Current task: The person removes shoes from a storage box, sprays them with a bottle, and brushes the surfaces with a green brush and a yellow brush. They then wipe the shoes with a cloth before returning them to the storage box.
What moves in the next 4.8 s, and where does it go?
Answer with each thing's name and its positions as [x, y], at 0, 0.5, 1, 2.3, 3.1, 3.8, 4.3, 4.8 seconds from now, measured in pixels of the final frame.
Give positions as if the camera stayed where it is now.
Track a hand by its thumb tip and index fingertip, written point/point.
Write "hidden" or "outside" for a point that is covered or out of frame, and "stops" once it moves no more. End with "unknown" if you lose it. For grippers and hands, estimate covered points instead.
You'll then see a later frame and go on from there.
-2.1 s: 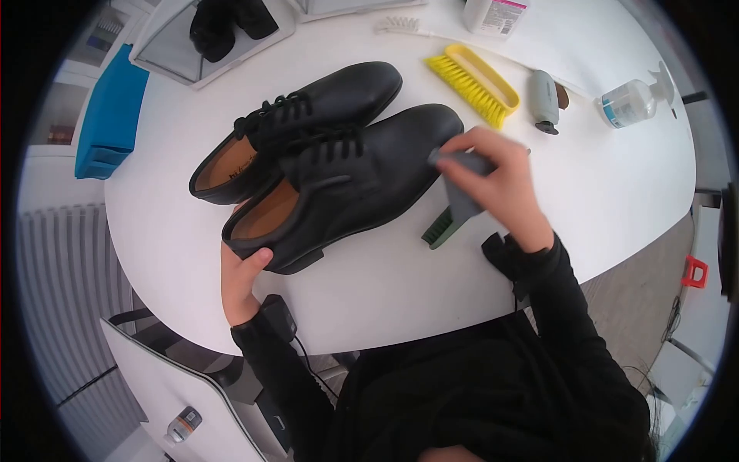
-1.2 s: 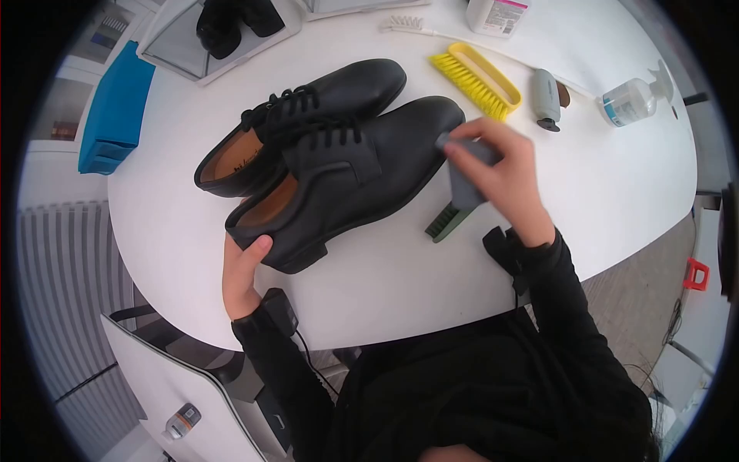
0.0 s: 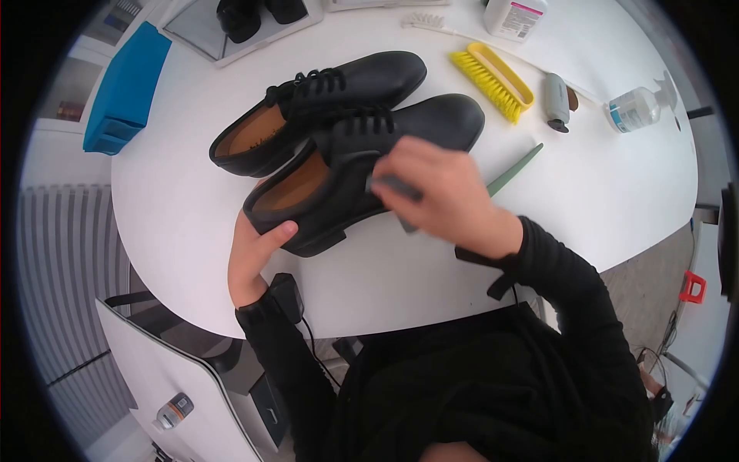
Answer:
black leather lace-up shoe: [356, 173] [352, 172] [349, 175] [367, 176] [374, 183] stops
gray cloth: [398, 194] [392, 185] [388, 191] [444, 154] [444, 153] [450, 154] [444, 129] [434, 149]
left hand: [296, 223]/[280, 176] [297, 223]/[281, 179] [297, 226]/[283, 181] [308, 242]/[292, 180] [315, 253]/[299, 183] [318, 254]/[300, 183] [319, 258]/[303, 185] [320, 261]/[305, 185]
right hand: [387, 180]/[389, 169] [380, 175]/[382, 164] [375, 184]/[379, 172] [428, 138]/[431, 126] [425, 136]/[424, 128] [433, 136]/[428, 128] [427, 107]/[425, 98] [397, 125]/[397, 119]

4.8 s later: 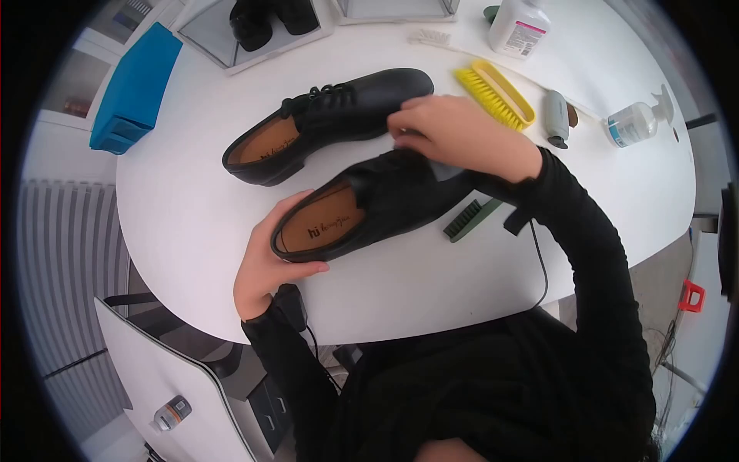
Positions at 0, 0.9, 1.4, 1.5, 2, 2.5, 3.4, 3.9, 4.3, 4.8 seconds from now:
black leather lace-up shoe: [383, 199] [389, 222] [387, 225] [382, 226] [384, 232] [386, 239] [386, 243] [384, 236] [386, 230] [378, 239]
gray cloth: [439, 165] [423, 172] [399, 200] [389, 213] [411, 218] [411, 240] [359, 225] [377, 197] [454, 144] [300, 220]
left hand: [328, 271]/[315, 197] [323, 262]/[326, 214] [329, 268]/[330, 216] [326, 266]/[328, 217] [327, 272]/[332, 225] [325, 275]/[336, 238] [324, 271]/[332, 233] [327, 274]/[333, 232] [326, 275]/[332, 231] [323, 272]/[291, 204]
right hand: [404, 141]/[405, 136] [441, 174]/[427, 166] [424, 200]/[408, 188] [408, 213]/[396, 206] [430, 211]/[424, 201] [430, 236]/[422, 230] [374, 218]/[371, 207] [392, 193]/[391, 183] [457, 145]/[452, 142] [310, 226]/[289, 214]

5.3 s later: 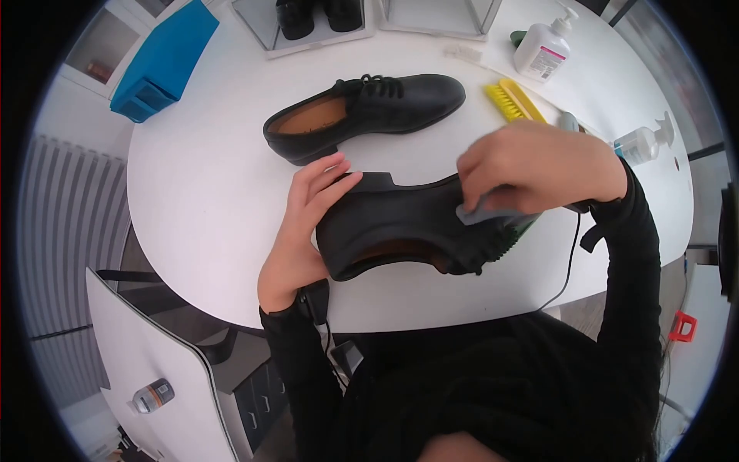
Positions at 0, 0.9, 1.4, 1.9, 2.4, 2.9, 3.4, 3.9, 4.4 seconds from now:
black leather lace-up shoe: [425, 219] [419, 215] [420, 234] [418, 220] [425, 214] [426, 211] [420, 178] [407, 164] [405, 166]
gray cloth: [483, 211] [401, 216] [349, 221] hidden hidden hidden [566, 166] [551, 144] [551, 144]
green long-handled brush: [521, 229] [521, 229] [521, 229] [521, 229] [521, 229] [521, 229] [521, 229] [521, 229] [536, 214]
left hand: [361, 245]/[362, 166] [364, 245]/[307, 144] [362, 245]/[307, 149] [356, 242]/[319, 150] [359, 246]/[323, 152] [354, 247]/[361, 183] [357, 237]/[340, 173] [323, 194]/[306, 167] [326, 195]/[309, 170]
right hand: [495, 205]/[478, 200] [408, 167]/[402, 162] [365, 212]/[349, 205] [415, 178]/[400, 181] [414, 156]/[392, 154] [518, 172]/[520, 171] [555, 156]/[552, 138] [565, 175]/[562, 140] [555, 207]/[544, 194]

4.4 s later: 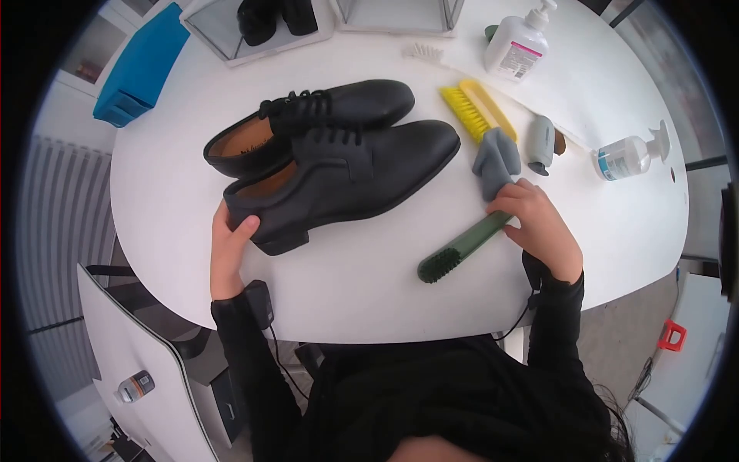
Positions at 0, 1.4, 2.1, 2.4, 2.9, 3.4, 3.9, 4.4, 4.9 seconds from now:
green long-handled brush: [469, 243] [478, 177] [470, 177] [456, 185] [480, 165] [481, 167] [471, 196] [464, 199] [450, 189]
right hand: [511, 225]/[496, 211] [506, 208]/[511, 192] [498, 214]/[494, 173] [492, 211]/[483, 177] [512, 194]/[503, 168] [515, 195]/[504, 170] [510, 212]/[495, 186] [509, 208]/[496, 183] [494, 207]/[481, 180]

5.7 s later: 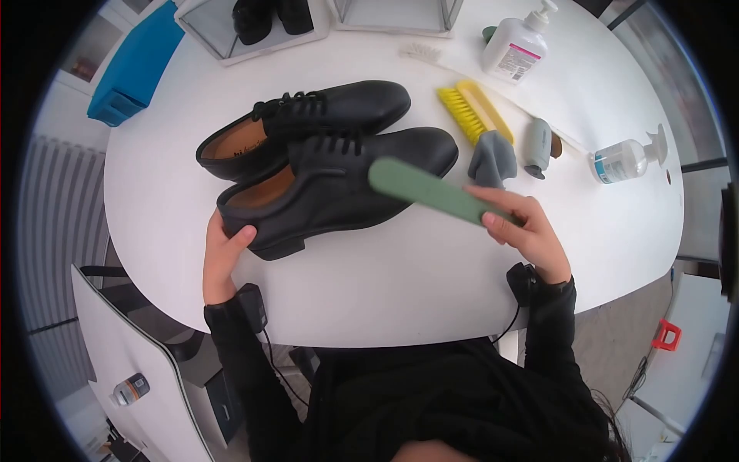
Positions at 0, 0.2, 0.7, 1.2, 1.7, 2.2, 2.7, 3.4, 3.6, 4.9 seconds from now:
green long-handled brush: [439, 194] [449, 176] [451, 204] [459, 197] [446, 203] [449, 210] [486, 203] [498, 185] [469, 219] [438, 200]
right hand: [487, 211]/[472, 187] [490, 206]/[475, 184] [477, 231]/[467, 233] [480, 214]/[457, 232] [475, 215]/[459, 239] [474, 224]/[468, 249] [503, 221]/[488, 244] [521, 204]/[500, 215] [496, 236]/[480, 240] [454, 245]/[439, 218]

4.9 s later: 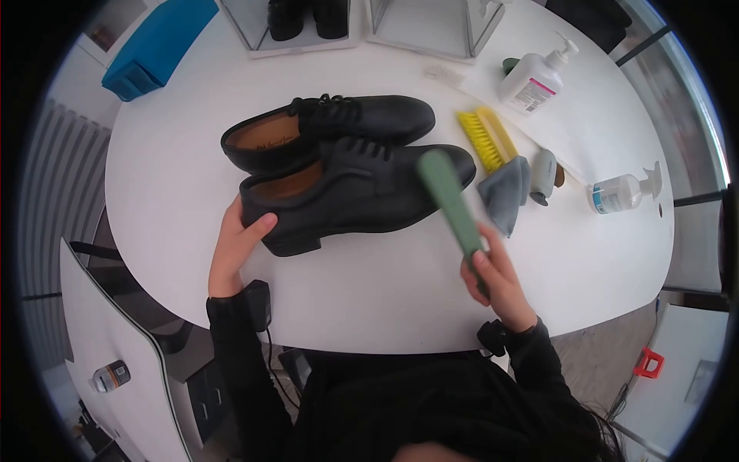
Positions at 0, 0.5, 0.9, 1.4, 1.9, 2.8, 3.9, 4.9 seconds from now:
black leather lace-up shoe: [356, 192] [351, 192] [345, 194] [341, 197] [341, 195] [338, 195] [342, 199] [351, 196]
green long-handled brush: [457, 216] [393, 247] [417, 216] [407, 217] [350, 246] [342, 222] [296, 267] [432, 202]
left hand: [274, 214]/[269, 184] [272, 210]/[271, 183] [263, 199]/[270, 180] [263, 199]/[269, 178] [261, 199]/[269, 177] [283, 247]/[261, 168] [286, 255]/[269, 170] [288, 258]/[271, 182]
right hand: [469, 258]/[455, 233] [432, 271]/[417, 253] [436, 250]/[421, 237] [422, 257]/[407, 250] [383, 280]/[373, 274] [373, 258]/[366, 252] [332, 289]/[329, 274] [453, 234]/[439, 231]

